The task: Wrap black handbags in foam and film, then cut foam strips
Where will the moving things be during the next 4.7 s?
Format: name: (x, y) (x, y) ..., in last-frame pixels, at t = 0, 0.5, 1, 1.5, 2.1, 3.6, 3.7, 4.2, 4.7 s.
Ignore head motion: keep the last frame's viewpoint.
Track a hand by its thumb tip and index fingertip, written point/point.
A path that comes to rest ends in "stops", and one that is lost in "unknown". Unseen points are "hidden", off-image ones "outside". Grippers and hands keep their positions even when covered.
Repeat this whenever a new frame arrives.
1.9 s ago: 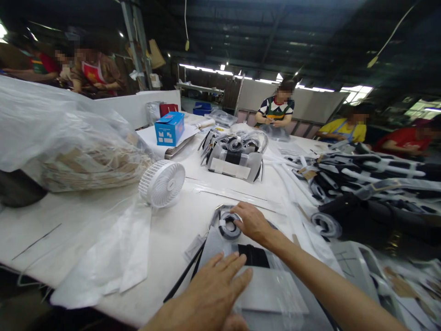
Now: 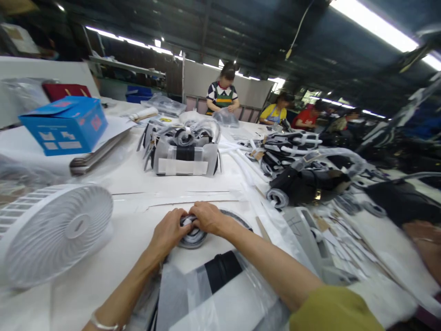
small white foam strip: hidden hidden hidden (262, 185) (205, 226) (189, 226) (188, 227) (191, 224) (187, 224)
right hand: (194, 222)/(191, 217) (207, 207)/(204, 204) (253, 191)/(255, 188) (259, 178)/(260, 180) (202, 228)/(199, 229) (194, 244)/(195, 253) (195, 242)/(196, 250) (196, 227)/(194, 230) (192, 222)/(193, 225)

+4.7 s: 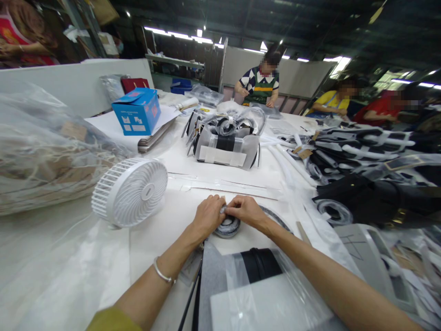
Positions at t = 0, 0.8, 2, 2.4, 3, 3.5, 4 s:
coiled strap in film: (227, 222) (227, 221) (227, 222) (228, 222) (229, 226) (228, 228) (229, 231)
small white foam strip: (223, 210) (224, 198) (224, 208) (221, 206) (227, 213) (225, 216) (229, 215)
left hand: (223, 212)/(223, 208) (222, 212)/(228, 204) (222, 209)/(222, 209) (218, 198)/(218, 202) (231, 208)/(229, 212) (232, 209)/(227, 212) (234, 211)/(232, 216)
right hand: (228, 209)/(229, 211) (221, 204)/(232, 204) (226, 213)/(223, 212) (228, 210)/(224, 213) (232, 220)/(230, 222) (231, 214)/(231, 219) (231, 219)/(232, 214)

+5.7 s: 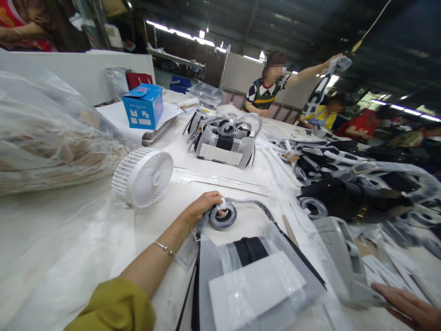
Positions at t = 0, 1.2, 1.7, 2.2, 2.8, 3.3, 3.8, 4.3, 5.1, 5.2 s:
black handbag wrapped in foam: (254, 274) (254, 274) (254, 274) (254, 274) (254, 274) (254, 274) (254, 274) (254, 274) (250, 262) (245, 260)
coiled strap in film: (223, 214) (222, 214) (222, 214) (221, 214) (222, 215) (221, 214) (226, 215) (226, 213) (224, 203) (223, 202)
small white foam strip: (222, 204) (221, 204) (222, 203) (222, 201) (224, 200) (222, 200) (222, 199) (221, 201) (222, 193) (222, 193)
left hand: (224, 203)/(222, 201) (224, 203)/(222, 201) (226, 203)/(224, 201) (225, 203)/(223, 202) (224, 202)/(224, 202) (220, 184)/(226, 203) (219, 183)/(229, 197) (213, 181)/(220, 190) (210, 180)/(214, 187) (210, 180)/(214, 186)

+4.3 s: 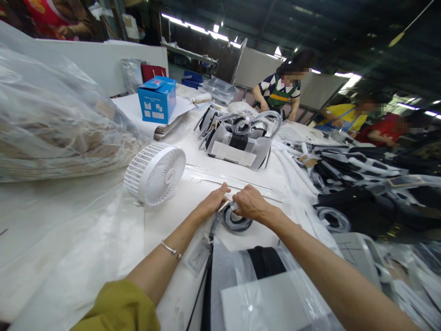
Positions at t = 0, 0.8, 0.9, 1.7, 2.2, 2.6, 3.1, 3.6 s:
black handbag wrapped in foam: (263, 283) (262, 271) (257, 269) (260, 265) (252, 229) (247, 161) (242, 176) (265, 250)
coiled strap in film: (238, 217) (234, 206) (233, 205) (234, 206) (234, 168) (244, 117) (234, 121) (231, 194)
left hand: (226, 182)/(231, 192) (223, 181)/(225, 188) (222, 181)/(225, 187) (237, 198)/(228, 193) (236, 162)/(234, 156) (241, 106)/(243, 102) (232, 116)/(234, 111) (228, 192)/(228, 181)
right hand: (235, 209)/(237, 205) (232, 200)/(233, 198) (233, 199)/(233, 194) (295, 249)/(292, 254) (282, 216)/(278, 209) (269, 160)/(270, 155) (270, 171)/(265, 167) (289, 229)/(282, 222)

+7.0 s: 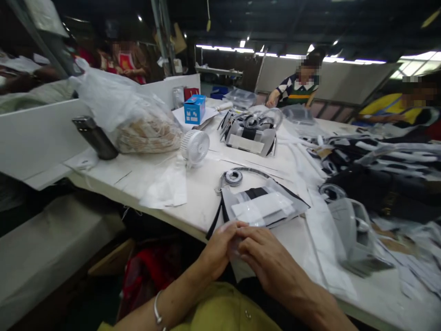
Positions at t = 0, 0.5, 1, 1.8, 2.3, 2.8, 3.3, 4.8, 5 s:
translucent plastic sleeve: (240, 261) (184, 259) (180, 277) (191, 247) (188, 246) (188, 247) (191, 243) (199, 238) (203, 235)
left hand: (241, 224)/(246, 229) (193, 240)/(198, 257) (191, 274)/(197, 263) (187, 246)/(185, 253) (192, 244)/(189, 252) (194, 241)/(190, 250) (194, 239)/(191, 247) (207, 218)/(208, 227) (212, 215)/(212, 219)
right hand: (244, 254)/(236, 260) (214, 288)/(219, 293) (187, 243)/(195, 252) (211, 225)/(214, 232) (201, 218)/(207, 223) (202, 219)/(208, 224) (203, 219)/(207, 224) (216, 214)/(217, 220) (226, 206)/(225, 207)

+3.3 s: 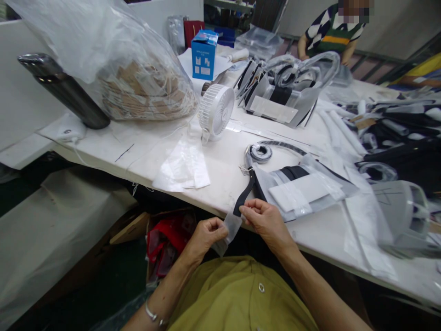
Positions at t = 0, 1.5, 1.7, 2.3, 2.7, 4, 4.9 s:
translucent plastic sleeve: (227, 233) (233, 226) (236, 222) (237, 222) hidden (236, 206) (243, 200)
left hand: (230, 229)/(223, 234) (240, 203)/(240, 212) (243, 199)/(243, 203) (239, 191)/(242, 196) unknown
right hand: (240, 207)/(243, 211) (266, 206)/(261, 210) (271, 192)/(266, 193) (265, 179)/(261, 178) (265, 179)/(259, 176) (248, 176)/(252, 180) (290, 146)/(288, 146)

